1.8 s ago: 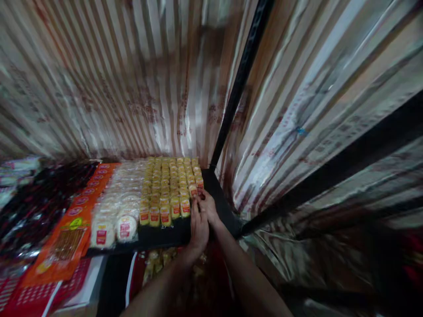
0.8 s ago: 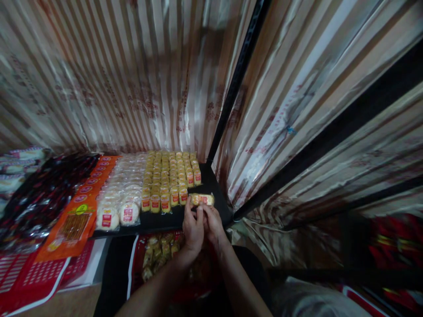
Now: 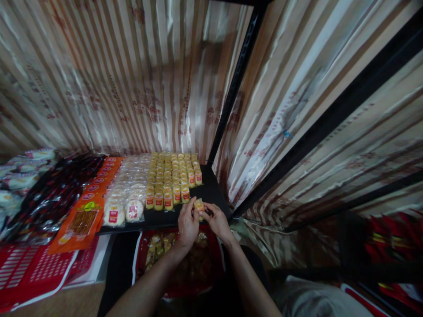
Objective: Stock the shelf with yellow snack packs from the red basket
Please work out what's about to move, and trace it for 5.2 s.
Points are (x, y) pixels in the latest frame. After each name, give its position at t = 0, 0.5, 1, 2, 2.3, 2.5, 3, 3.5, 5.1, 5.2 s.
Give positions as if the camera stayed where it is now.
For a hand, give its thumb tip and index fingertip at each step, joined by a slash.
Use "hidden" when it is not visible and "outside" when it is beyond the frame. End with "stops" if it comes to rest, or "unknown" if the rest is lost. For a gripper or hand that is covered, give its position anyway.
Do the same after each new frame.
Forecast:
yellow snack pack with red label: (199, 206) (199, 187) (199, 177) stops
left hand: (195, 210)/(196, 199) (201, 206)/(199, 197) (200, 198)/(195, 190) (200, 198)/(199, 191) (200, 198)/(198, 191) (200, 198)/(197, 191) (202, 206)/(202, 197) (175, 266)/(179, 262) (180, 249)/(182, 239) (178, 245)/(178, 237)
right hand: (201, 212)/(200, 205) (199, 190)/(200, 186) (195, 187)/(196, 181) (199, 190)/(200, 181) (198, 190)/(199, 181) (198, 190)/(198, 182) (203, 192)/(201, 187) (183, 263)/(177, 262) (186, 244)/(187, 242) (189, 243)/(189, 242)

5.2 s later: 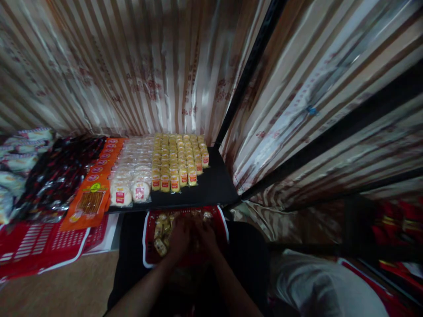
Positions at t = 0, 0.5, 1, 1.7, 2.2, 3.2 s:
yellow snack pack with red label: hidden (196, 222) (202, 217) (217, 172) (209, 163) (207, 163)
left hand: (186, 224)/(185, 217) (191, 221)/(191, 212) (200, 220)/(205, 209) (217, 187)/(215, 179) (210, 179)/(206, 172) (210, 183)/(207, 176)
right hand: (197, 223)/(196, 221) (202, 225)/(198, 227) (205, 223)/(204, 213) (218, 174)/(218, 172) (211, 165)/(210, 163) (209, 168)/(209, 161)

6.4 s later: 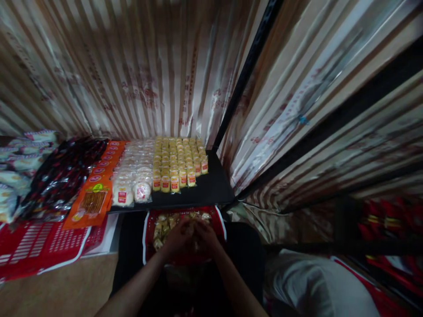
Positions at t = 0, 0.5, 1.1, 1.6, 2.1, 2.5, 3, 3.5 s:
yellow snack pack with red label: hidden (197, 217) (197, 211) (202, 213) (201, 211) (204, 199) (205, 176) (200, 174)
left hand: (191, 231)/(193, 222) (193, 224)/(191, 217) (189, 220)/(191, 209) (193, 223)/(200, 213) (198, 210)/(197, 202) (202, 203)/(200, 189) (206, 193)/(205, 184) (206, 189)/(203, 181)
right hand: (196, 223)/(195, 219) (204, 217)/(204, 210) (206, 212)/(203, 209) (211, 208)/(208, 207) (209, 211)/(209, 204) (207, 205)/(205, 196) (206, 179)/(207, 175) (203, 177)/(204, 171)

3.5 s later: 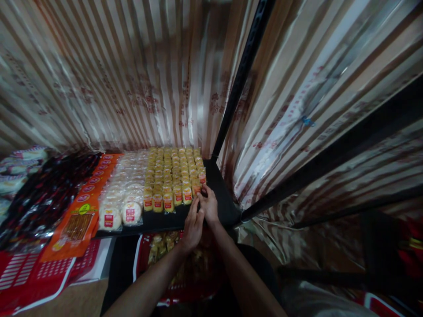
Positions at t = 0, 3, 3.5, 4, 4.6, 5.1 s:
yellow snack pack with red label: hidden hidden (191, 239) (198, 229) (197, 224) (211, 196)
right hand: (200, 192)/(201, 186) (185, 256)/(187, 245) (194, 246)/(197, 241) (198, 242)/(198, 237) (205, 237)/(200, 225) (214, 203)/(214, 197)

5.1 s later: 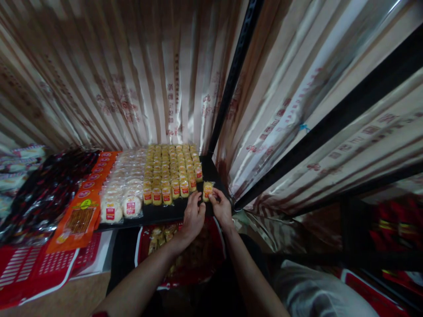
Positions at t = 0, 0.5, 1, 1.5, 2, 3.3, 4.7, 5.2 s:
yellow snack pack with red label: (208, 190) (202, 178) stops
left hand: (203, 204)/(203, 193) (203, 196)/(201, 187) (202, 196)/(200, 186) (201, 196)/(200, 186) (201, 197)/(200, 189) (187, 261)/(190, 257) unknown
right hand: (210, 195)/(210, 189) (205, 181)/(204, 176) (202, 182)/(203, 174) (201, 182)/(201, 175) (202, 182)/(204, 176) (187, 257)/(180, 255) unknown

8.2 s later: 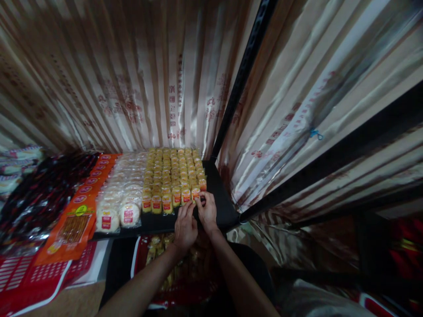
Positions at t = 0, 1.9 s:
left hand: (191, 220)/(195, 204) (210, 277)/(209, 267)
right hand: (198, 198)/(198, 196) (207, 264)/(201, 259)

